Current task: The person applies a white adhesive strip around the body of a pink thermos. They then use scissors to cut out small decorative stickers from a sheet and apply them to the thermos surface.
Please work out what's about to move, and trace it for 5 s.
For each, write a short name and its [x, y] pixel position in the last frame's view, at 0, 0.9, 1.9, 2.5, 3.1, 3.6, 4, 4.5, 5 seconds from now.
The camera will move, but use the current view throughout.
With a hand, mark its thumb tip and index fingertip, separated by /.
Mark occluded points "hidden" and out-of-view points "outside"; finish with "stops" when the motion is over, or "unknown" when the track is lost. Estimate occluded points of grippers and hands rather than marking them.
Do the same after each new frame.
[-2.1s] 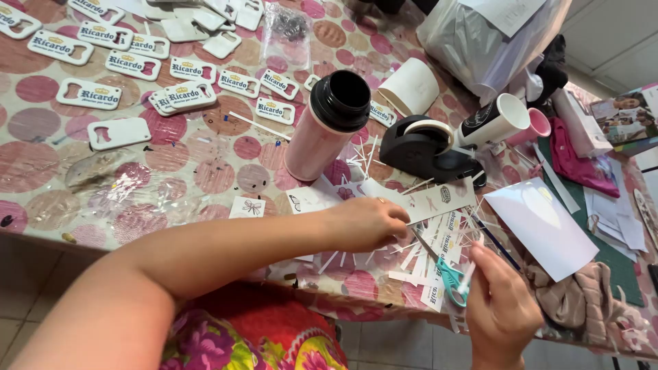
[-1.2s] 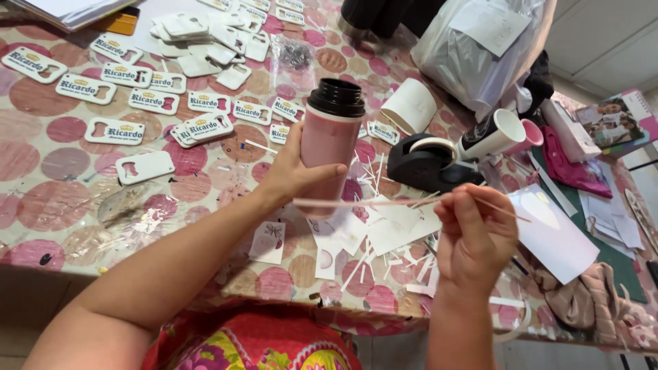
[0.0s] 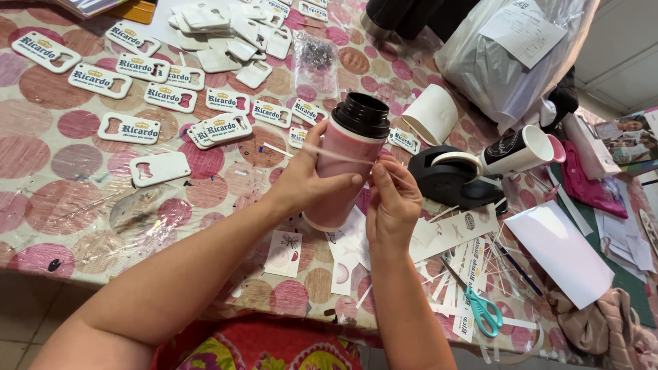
pink thermos with black neck: [345, 162] [344, 166] [351, 170] [352, 170] [355, 171] [355, 171] [354, 171] [357, 177] [361, 179]
thin white adhesive strip: [355, 159] [346, 161] [349, 166] [348, 166] [348, 168] [349, 168] [349, 168] [349, 174] [353, 162]
left hand: [366, 182]/[344, 122] [359, 170]/[342, 126] [365, 176]/[348, 128] [365, 174]/[352, 129] [361, 175]/[350, 129] [360, 173]/[349, 128] [360, 175]/[349, 129] [365, 188]/[357, 137] [360, 164]/[362, 139]
right hand: [380, 167]/[385, 165] [394, 181]/[399, 171] [371, 176]/[377, 175] [371, 176]/[395, 166] [370, 176]/[401, 166] [370, 176]/[400, 166] [371, 176]/[401, 165] [379, 185]/[422, 139] [385, 190]/[423, 136]

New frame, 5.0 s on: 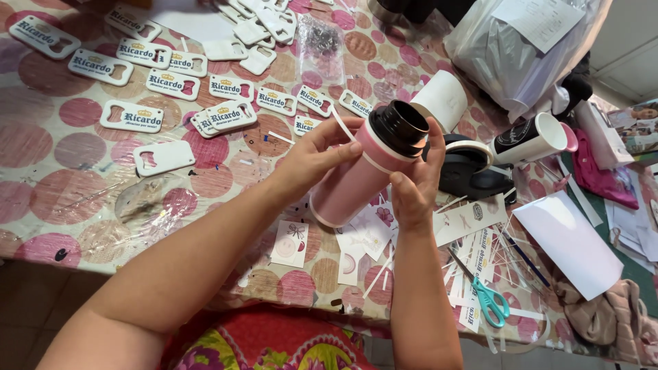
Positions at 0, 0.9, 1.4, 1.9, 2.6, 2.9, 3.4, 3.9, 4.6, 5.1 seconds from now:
pink thermos with black neck: [366, 164] [367, 167] [366, 165] [374, 159] [371, 155] [372, 155] [377, 153] [377, 152] [371, 162] [369, 162]
thin white adhesive strip: [358, 147] [352, 137] [354, 133] [390, 240] [393, 239] [394, 240] [387, 234] [384, 228] [347, 128] [352, 137]
left hand: [364, 149]/[367, 123] [351, 135]/[353, 127] [354, 132]/[355, 126] [385, 233]/[377, 236] [379, 224]/[375, 237] [380, 224]/[376, 238] [377, 213]/[371, 225] [376, 210]/[374, 217] [350, 127]/[348, 125] [349, 127]/[347, 126]
right hand: [391, 176]/[430, 119] [398, 176]/[427, 121] [396, 174]/[426, 121] [404, 173]/[437, 121] [402, 170]/[432, 117] [402, 169]/[432, 116] [402, 175]/[432, 121] stops

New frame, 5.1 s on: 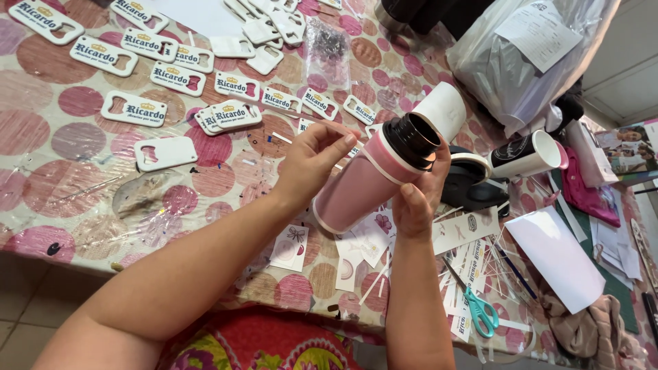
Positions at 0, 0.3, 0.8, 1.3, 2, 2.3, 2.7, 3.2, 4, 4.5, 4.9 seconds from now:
pink thermos with black neck: [374, 173] [373, 173] [373, 175] [372, 176] [372, 173] [365, 168] [353, 162] [339, 163] [346, 173] stops
thin white adhesive strip: [360, 147] [361, 142] [365, 145] [376, 163] [368, 171] [357, 167] [354, 166] [350, 165] [372, 181] stops
left hand: [357, 137]/[355, 136] [361, 133]/[359, 131] [365, 137]/[361, 143] [367, 140]/[345, 126] [382, 191]/[373, 107] [373, 188]/[365, 82] [344, 172]/[348, 75] [318, 159]/[339, 82] [322, 185]/[353, 127] [314, 184]/[347, 135] [317, 179]/[346, 136]
right hand: [403, 188]/[436, 136] [404, 187]/[435, 136] [404, 188]/[434, 138] [404, 191]/[435, 140] [391, 192]/[433, 139] [371, 181]/[422, 134] [401, 161]/[428, 137] [403, 157]/[410, 153] [369, 212]/[397, 208] [366, 215]/[390, 221] [368, 215]/[393, 222]

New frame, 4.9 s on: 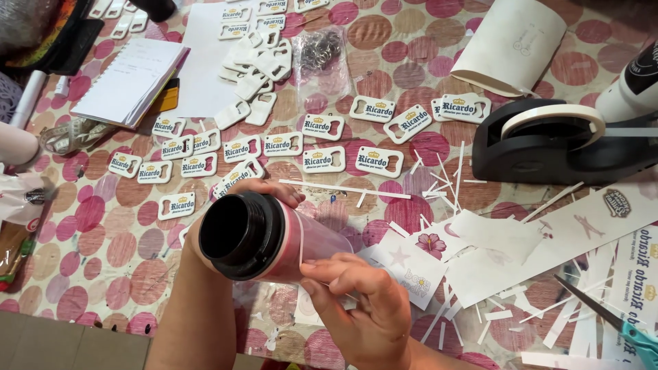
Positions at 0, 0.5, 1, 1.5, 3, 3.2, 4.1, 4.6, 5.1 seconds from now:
pink thermos with black neck: [272, 242] [273, 239] [281, 226] [298, 214] [308, 201] [308, 200] [311, 198] stops
thin white adhesive strip: [301, 239] [303, 237] [314, 227] [331, 213] [317, 224] [317, 225] [319, 214] [318, 210] [317, 208]
left hand: [230, 262]/[267, 193] [227, 267]/[268, 191] [251, 269]/[277, 176] [285, 253]/[278, 159] [314, 227]/[276, 148] [314, 227]/[277, 147] [316, 216]/[275, 137] [316, 211]/[278, 134] [309, 208]/[279, 133]
right hand: [308, 285]/[338, 290] [308, 283]/[336, 283] [318, 264]/[349, 264] [331, 244]/[368, 244] [321, 229]/[329, 251] [320, 229]/[333, 249] [328, 213]/[385, 177] [325, 211]/[388, 178] [327, 217]/[368, 195]

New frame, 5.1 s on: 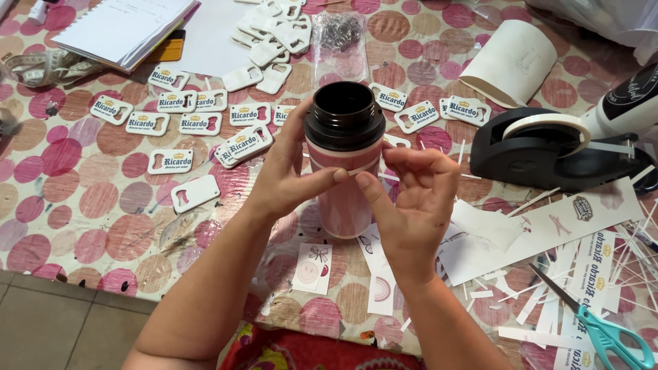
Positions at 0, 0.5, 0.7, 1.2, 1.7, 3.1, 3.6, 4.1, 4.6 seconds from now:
right hand: [363, 180]/[410, 162] [361, 176]/[368, 164] [360, 177]/[367, 166] [353, 178]/[362, 167] [352, 178]/[361, 165] [361, 173]/[382, 159] [373, 169]/[382, 161] [375, 168]/[384, 162] [375, 167]/[388, 162]

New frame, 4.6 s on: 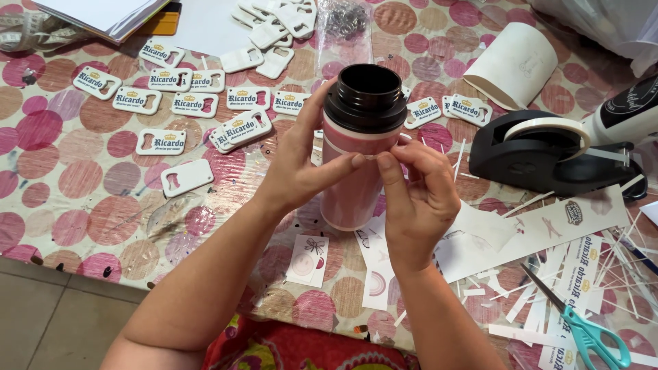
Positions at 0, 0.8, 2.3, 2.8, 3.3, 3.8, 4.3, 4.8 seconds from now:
pink thermos with black neck: [359, 148] [359, 148] [343, 145] [346, 147] [346, 146] [355, 150] stops
thin white adhesive strip: [370, 156] [371, 157] [354, 144] [358, 147] [359, 148] [366, 159] stops
left hand: [364, 161]/[339, 78] [367, 163]/[338, 79] [349, 149]/[329, 72] [347, 151]/[315, 61] [348, 151]/[318, 64] [359, 160]/[333, 67] [356, 162]/[335, 74] [348, 156]/[333, 71]
right hand: [384, 157]/[398, 153] [385, 159]/[397, 155] [347, 173]/[395, 123] [336, 179]/[376, 124] [334, 179]/[373, 125] [382, 158]/[403, 126] [376, 161]/[404, 128] [382, 160]/[408, 123]

